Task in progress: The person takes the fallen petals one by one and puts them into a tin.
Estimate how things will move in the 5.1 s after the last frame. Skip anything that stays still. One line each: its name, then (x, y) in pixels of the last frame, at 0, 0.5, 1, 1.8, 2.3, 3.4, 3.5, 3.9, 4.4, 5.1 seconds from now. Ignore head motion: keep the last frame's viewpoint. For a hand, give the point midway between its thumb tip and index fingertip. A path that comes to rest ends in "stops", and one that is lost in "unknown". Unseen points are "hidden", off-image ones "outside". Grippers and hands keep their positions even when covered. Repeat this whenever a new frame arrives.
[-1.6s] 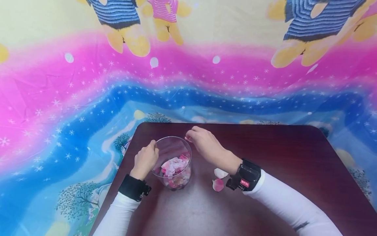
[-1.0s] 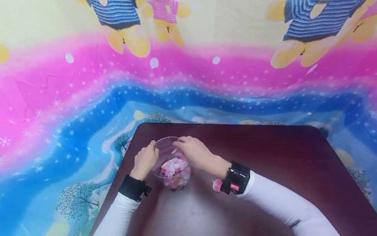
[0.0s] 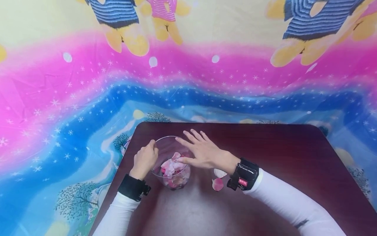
white petal: (220, 173) (220, 173) (220, 173) (218, 169) (213, 163) (193, 151) (191, 151) (184, 147) (171, 154) (175, 180)

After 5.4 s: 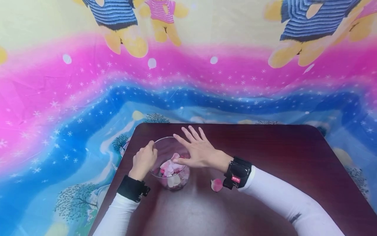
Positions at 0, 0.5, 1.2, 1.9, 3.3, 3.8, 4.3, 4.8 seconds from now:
pink and white petal: (216, 185) (216, 185) (216, 185) (215, 185) (209, 171) (203, 163) (194, 154) (180, 150)

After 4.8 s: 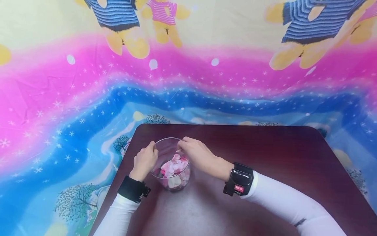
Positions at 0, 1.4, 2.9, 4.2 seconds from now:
pink and white petal: (180, 151) (180, 166) (180, 166) hidden
left hand: (156, 150) (156, 150) (159, 134) (202, 158)

